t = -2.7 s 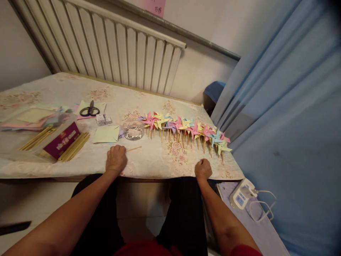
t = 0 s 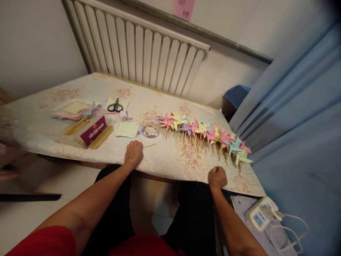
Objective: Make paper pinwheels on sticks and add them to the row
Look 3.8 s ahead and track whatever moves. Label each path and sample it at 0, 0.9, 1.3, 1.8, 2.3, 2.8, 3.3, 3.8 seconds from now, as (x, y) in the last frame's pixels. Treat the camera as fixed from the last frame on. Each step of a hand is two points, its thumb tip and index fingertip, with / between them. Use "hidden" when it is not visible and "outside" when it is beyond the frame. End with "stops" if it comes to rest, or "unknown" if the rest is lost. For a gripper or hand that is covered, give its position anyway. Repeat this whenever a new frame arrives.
thin wooden stick: (149, 146) (149, 146) (149, 146) (149, 146) (149, 146) (149, 146) (149, 146) (159, 143)
left hand: (140, 148)/(142, 148) (139, 148)/(142, 149) (140, 148)/(141, 148) (140, 148)/(142, 148) (140, 148)/(142, 148) (142, 147)/(142, 149) (151, 147)/(150, 147) (159, 144)/(159, 147)

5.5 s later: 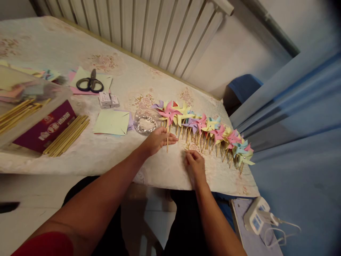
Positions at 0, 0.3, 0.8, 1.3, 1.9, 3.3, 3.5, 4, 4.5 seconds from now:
thin wooden stick: (168, 137) (168, 132) (175, 135) (184, 139) (187, 141) stops
left hand: (173, 133)/(168, 134) (172, 133)/(166, 133) (171, 132)/(168, 135) (170, 142)/(167, 142) (170, 150)/(169, 150) (171, 154)/(170, 152) stops
right hand: (187, 154)/(185, 154) (167, 146)/(165, 148) (174, 148)/(171, 147) (189, 143)/(188, 142) (189, 141)/(188, 139) (188, 141)/(185, 142) stops

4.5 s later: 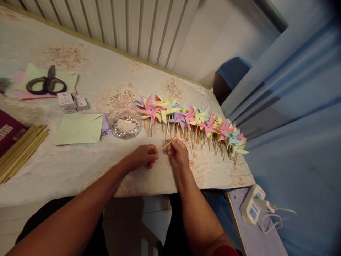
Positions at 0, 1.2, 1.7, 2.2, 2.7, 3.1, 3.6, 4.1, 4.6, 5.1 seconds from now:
thin wooden stick: (166, 145) (166, 147) (166, 146) (166, 146) (168, 145) (166, 145) (167, 146) (164, 147) (169, 147) (150, 147)
left hand: (159, 158)/(155, 157) (159, 159)/(155, 159) (159, 159)/(154, 159) (160, 159)/(154, 159) (162, 157)/(156, 158) (160, 157)/(155, 157) (160, 158)/(155, 158) (159, 158)/(156, 157) (161, 159)/(156, 159) (152, 162)/(149, 162)
right hand: (172, 140)/(169, 141) (173, 139)/(168, 143) (171, 140)/(168, 142) (171, 141)/(167, 143) (174, 139)/(170, 142) (170, 141)/(168, 142) (171, 141)/(169, 142) (166, 142)/(164, 144) (171, 142)/(166, 144) (155, 150)/(152, 149)

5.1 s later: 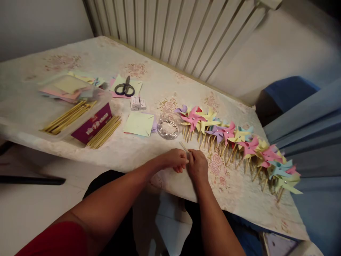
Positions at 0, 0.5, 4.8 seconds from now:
left hand: (188, 164)/(186, 163) (180, 160)/(178, 160) unknown
right hand: (190, 154)/(187, 153) (189, 157)/(187, 154) (131, 132)/(136, 129)

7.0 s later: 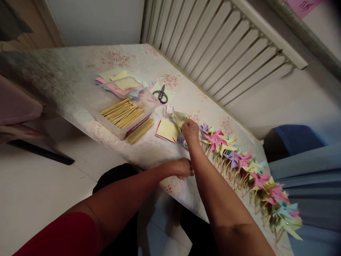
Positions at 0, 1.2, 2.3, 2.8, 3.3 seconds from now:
pale green paper square: (180, 119) (224, 148) (198, 176) hidden hidden
left hand: (194, 177)/(192, 178) (192, 169)/(194, 169) (193, 154)/(195, 156) (200, 177)/(205, 176) (194, 178)/(200, 171)
right hand: (186, 124)/(182, 126) (230, 153)/(230, 151) (208, 180)/(206, 175) (198, 188)/(200, 172) (192, 185)/(196, 170)

